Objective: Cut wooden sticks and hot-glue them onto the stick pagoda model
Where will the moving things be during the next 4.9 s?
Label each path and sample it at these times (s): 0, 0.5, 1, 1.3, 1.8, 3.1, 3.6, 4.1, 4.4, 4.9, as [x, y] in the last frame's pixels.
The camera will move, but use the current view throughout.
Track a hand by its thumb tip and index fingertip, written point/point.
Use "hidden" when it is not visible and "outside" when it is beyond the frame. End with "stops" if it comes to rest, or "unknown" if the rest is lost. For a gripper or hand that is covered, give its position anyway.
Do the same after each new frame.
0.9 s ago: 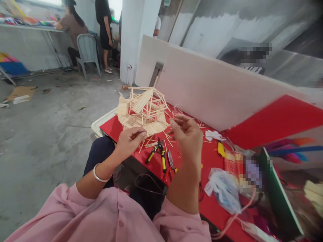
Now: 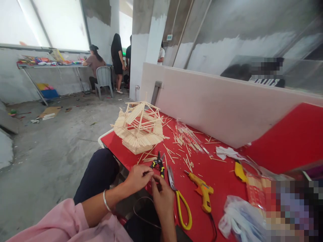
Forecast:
left hand: [151, 173]/[152, 181] [144, 132]/[143, 110] [145, 131]/[145, 108] [145, 131]/[144, 108] [146, 132]/[144, 108] [145, 134]/[143, 110] [136, 162]/[138, 161] [152, 158]/[151, 162] [150, 155]/[148, 157] [155, 164]/[153, 168]
right hand: [153, 178]/[151, 176] [148, 171]/[147, 169] [147, 116]/[147, 114] [145, 114]/[147, 112] [145, 113]/[146, 111] [146, 116]/[147, 112] [173, 157]/[172, 158] [159, 174]/[158, 173] [158, 176]/[157, 174] [165, 182]/[164, 180]

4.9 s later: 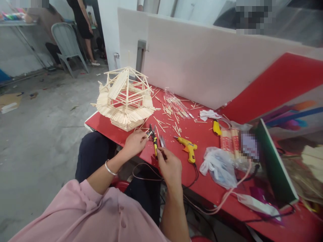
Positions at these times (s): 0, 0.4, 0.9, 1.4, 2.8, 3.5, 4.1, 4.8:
thin wooden stick: [148, 134] [141, 138] [125, 109] [121, 97] stops
left hand: [148, 138]/[147, 141] [144, 136]/[141, 141] [123, 115]/[127, 123] [119, 99]/[117, 108] [122, 101]/[117, 106] [119, 103]/[114, 105] [118, 103]/[115, 105] [119, 100]/[115, 103]
right hand: [159, 150]/[157, 149] [144, 149]/[142, 145] [124, 126]/[122, 129] [119, 104]/[121, 111] [123, 96]/[125, 93] stops

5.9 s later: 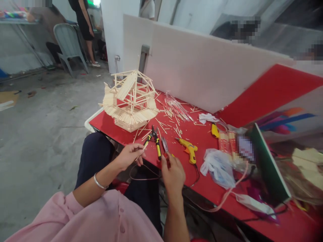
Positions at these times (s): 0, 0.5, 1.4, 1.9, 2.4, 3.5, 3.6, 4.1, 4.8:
black and yellow cutting pliers: [154, 138] [154, 138] [154, 138] [154, 137] [173, 144] [149, 160] [149, 161] stops
scissors with red and yellow handles: [167, 152] [166, 153] [177, 155] stops
thin wooden stick: [143, 149] [139, 142] [146, 144] [142, 141] [144, 138] [143, 145] [143, 146] [143, 148] [144, 150]
left hand: [149, 151]/[146, 152] [139, 142]/[138, 146] [149, 143]/[147, 149] [142, 145]/[139, 149] [142, 142]/[141, 146] [143, 148]/[143, 153] [143, 149]/[141, 155] [146, 150]/[145, 155] [149, 149]/[145, 156]
right hand: [164, 157]/[166, 153] [162, 153]/[165, 150] [173, 157]/[179, 151] [146, 148]/[158, 137] [180, 155]/[166, 144] [146, 178]/[150, 152] [146, 179]/[149, 153] [146, 180]/[148, 154] [148, 179]/[147, 157]

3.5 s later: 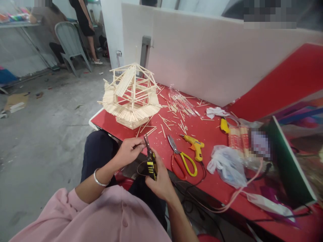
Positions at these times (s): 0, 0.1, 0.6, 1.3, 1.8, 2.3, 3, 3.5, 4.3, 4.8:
black and yellow cutting pliers: [150, 157] [150, 159] [150, 161] [151, 161] [157, 142] stops
thin wooden stick: [144, 143] [143, 143] [143, 145] [144, 148] [142, 140] [143, 115] [133, 94] [129, 92] [126, 93] [126, 93]
left hand: [144, 146]/[144, 151] [144, 146]/[142, 153] [147, 147]/[145, 153] [149, 146]/[146, 154] [144, 140]/[143, 142] [133, 125]/[132, 135] [127, 98]/[123, 103] [127, 95]/[125, 101] [122, 95]/[121, 99] [125, 97]/[122, 101]
right hand: [148, 175]/[151, 149] [147, 176]/[150, 150] [148, 177]/[150, 151] [150, 176]/[148, 155] [153, 148]/[159, 139] [154, 100]/[153, 103] [135, 88]/[136, 79] [136, 91]/[130, 87] stops

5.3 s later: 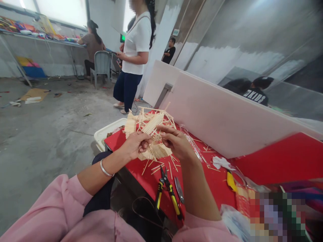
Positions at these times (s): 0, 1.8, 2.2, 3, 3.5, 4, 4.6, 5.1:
black and yellow cutting pliers: [165, 183] [165, 183] [165, 183] [166, 187] [171, 204] [169, 205] [168, 206] [166, 204]
thin wooden stick: [154, 132] [162, 191] [161, 191] [158, 187] [164, 186] [161, 185] [165, 191] [162, 187]
right hand: [161, 135]/[156, 128] [164, 192]/[160, 192] [171, 206]/[171, 197] [164, 205]/[174, 189] [167, 230]/[173, 197] unknown

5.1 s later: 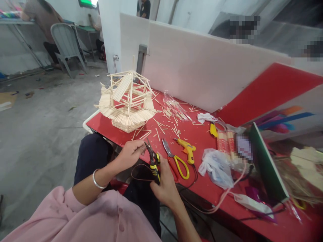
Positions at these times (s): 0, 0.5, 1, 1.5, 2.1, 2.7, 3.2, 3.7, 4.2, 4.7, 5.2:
black and yellow cutting pliers: [153, 161] [151, 163] [152, 163] [151, 160] [153, 146] [150, 144] stops
yellow hot glue gun: [188, 148] [188, 148] [188, 148] [188, 148] [188, 148] [188, 148] [187, 146] [178, 125] [160, 82] [155, 76] [156, 76]
thin wooden stick: [143, 147] [142, 148] [144, 148] [141, 144] [138, 134] [137, 125] [135, 121] [132, 101] [134, 98] [130, 100] [123, 95]
left hand: [147, 145]/[143, 154] [146, 149]/[144, 155] [147, 147]/[144, 155] [143, 145]/[140, 152] [138, 136]/[136, 139] [136, 130]/[133, 135] [134, 121]/[133, 126] [126, 104]/[123, 109] [124, 101]/[124, 103] [125, 103]/[123, 106] [124, 104]/[120, 107]
right hand: [155, 180]/[158, 154] [152, 183]/[153, 158] [151, 179]/[151, 159] [151, 179]/[153, 155] [153, 152]/[161, 145] [145, 116]/[143, 116] [187, 153]/[189, 155] unknown

